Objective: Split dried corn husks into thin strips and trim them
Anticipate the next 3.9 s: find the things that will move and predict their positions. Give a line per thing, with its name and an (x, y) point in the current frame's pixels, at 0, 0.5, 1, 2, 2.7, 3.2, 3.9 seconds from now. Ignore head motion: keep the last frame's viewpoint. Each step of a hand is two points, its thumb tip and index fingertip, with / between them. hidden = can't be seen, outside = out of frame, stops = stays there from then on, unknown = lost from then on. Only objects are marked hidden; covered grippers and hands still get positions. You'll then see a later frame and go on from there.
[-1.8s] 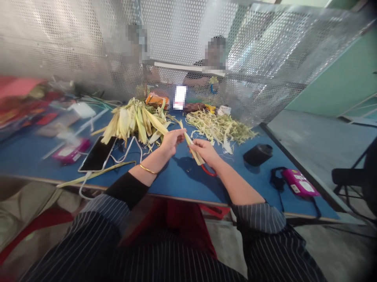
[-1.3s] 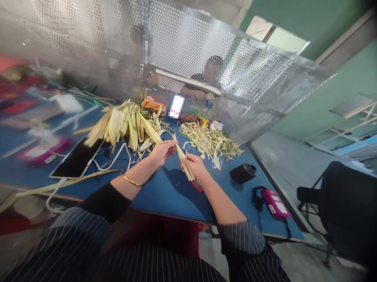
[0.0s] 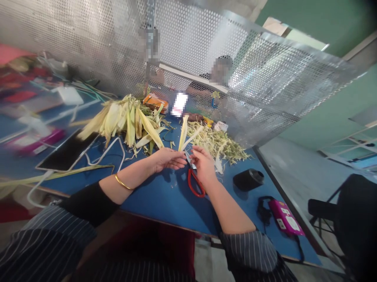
pale yellow split corn husk: (181, 149) (186, 155) (176, 154) (189, 162) (189, 166) (186, 162) (183, 155)
left hand: (186, 153)/(186, 159) (191, 161)/(189, 167) unknown
right hand: (193, 151)/(194, 147) (191, 152)/(192, 157) (179, 169)/(172, 167) (200, 149)/(200, 150) (196, 149)/(197, 156) (193, 154)/(188, 158) (189, 160)/(187, 154)

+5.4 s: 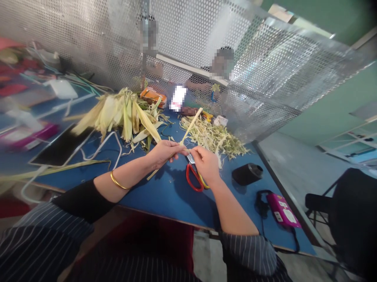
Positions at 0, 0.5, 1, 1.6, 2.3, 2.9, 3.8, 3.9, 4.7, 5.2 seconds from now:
pale yellow split corn husk: (181, 145) (183, 147) (172, 147) (175, 148) (184, 147) (184, 148) (180, 145) (179, 145) (189, 151) (185, 149)
left hand: (186, 147)/(188, 151) (187, 152)/(190, 154) (177, 144)/(182, 144) (181, 146)/(185, 146) (184, 144)/(186, 146) (185, 146)/(188, 149) (181, 143)/(178, 140) (181, 142)/(178, 140) (191, 155)/(190, 153) (188, 151)/(187, 149)
right hand: (192, 151)/(192, 156) (195, 140)/(193, 140) (175, 164)/(173, 163) (172, 165)/(165, 163) (192, 144)/(191, 148) (192, 145)/(190, 150) (184, 154)/(181, 148) (184, 155)/(178, 148) (191, 147)/(194, 154) (189, 147)/(190, 151)

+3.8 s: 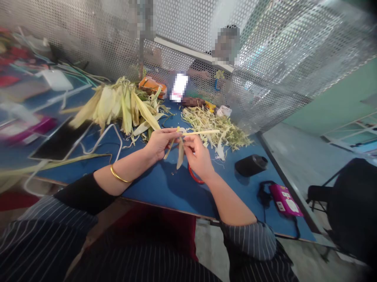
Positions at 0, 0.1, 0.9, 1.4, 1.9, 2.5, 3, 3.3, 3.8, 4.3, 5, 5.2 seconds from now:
pale yellow split corn husk: (181, 137) (181, 137) (191, 143) (188, 141) (186, 139) (187, 141) (187, 140) (188, 141) (188, 141) (188, 144) (194, 157) (192, 156)
left hand: (183, 135)/(180, 132) (182, 134)/(180, 132) (193, 147)/(193, 145) (190, 143)/(190, 141) (187, 139)/(184, 138) (190, 142)/(188, 141) (190, 142)/(188, 141) (190, 144)/(189, 142) (190, 145)/(189, 144) (189, 147)/(188, 147) (192, 159)/(193, 158) (191, 162)/(195, 160)
right hand: (186, 147)/(183, 140) (186, 148)/(179, 140) (194, 139)/(197, 146) (191, 139)/(193, 143) (200, 147)/(194, 144) (204, 138)/(199, 143) (193, 143)/(193, 149) (192, 143)/(192, 149) (192, 143)/(193, 146) (192, 143)/(191, 146) (194, 125)/(195, 131) (204, 119)/(203, 126)

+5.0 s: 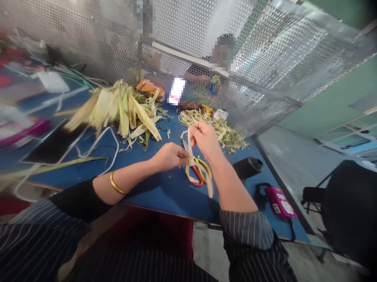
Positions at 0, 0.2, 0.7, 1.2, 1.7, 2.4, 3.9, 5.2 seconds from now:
pale yellow split corn husk: (191, 160) (189, 159) (186, 148) (184, 149) (185, 148) (182, 142) (185, 148) (190, 159)
left hand: (189, 162)/(190, 161) (188, 165)/(192, 163) (190, 154)/(190, 153) (190, 153)/(186, 155) (189, 149)/(186, 150) (186, 144)/(186, 145) (188, 146)/(186, 155) (194, 156)/(194, 162)
right hand: (191, 128)/(192, 134) (200, 123)/(200, 129) (199, 136)/(198, 129) (191, 147)/(189, 145) (205, 135)/(200, 141) (183, 154)/(181, 158) (195, 144)/(189, 148) (200, 141)/(196, 145)

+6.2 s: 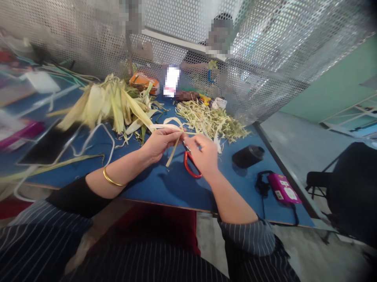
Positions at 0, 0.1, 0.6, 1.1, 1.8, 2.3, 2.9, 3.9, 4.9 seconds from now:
pale yellow split corn husk: (180, 133) (179, 134) (179, 137) (179, 134) (181, 137) (183, 134) (183, 141) stops
left hand: (183, 134)/(185, 134) (183, 134)/(185, 135) (181, 133)/(181, 135) (181, 132)/(180, 137) (183, 137)/(183, 139) (176, 126)/(174, 137) (184, 137)/(186, 139) (184, 135)/(182, 138) (186, 140)/(184, 144)
right hand: (187, 139)/(187, 145) (177, 144)/(178, 149) (179, 148)/(181, 153) (181, 146)/(183, 152) (190, 135)/(188, 140) (196, 136)/(191, 136) (193, 137)/(185, 137) (193, 139)/(188, 139) (190, 139)/(188, 141)

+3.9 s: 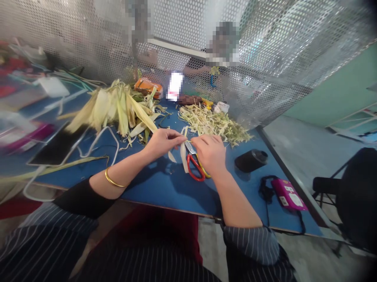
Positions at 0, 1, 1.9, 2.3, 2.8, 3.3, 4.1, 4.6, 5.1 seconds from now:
pale yellow split corn husk: (184, 143) (183, 145) (182, 144) (182, 145) (182, 145) (183, 147) (189, 154) (180, 145) (180, 142)
left hand: (186, 139)/(185, 141) (188, 144)/(187, 148) (188, 138)/(186, 146) (188, 144)/(185, 148) (185, 140)/(184, 146) (188, 146)/(187, 150) (192, 156)/(188, 162) (185, 138)/(185, 145) (180, 141)/(184, 140)
right hand: (196, 142)/(191, 142) (192, 143)/(190, 145) (192, 143)/(191, 148) (193, 143)/(192, 149) (194, 142)/(192, 147) (193, 143)/(190, 146) (205, 136)/(203, 140) (182, 159)/(176, 158) (186, 153)/(182, 150)

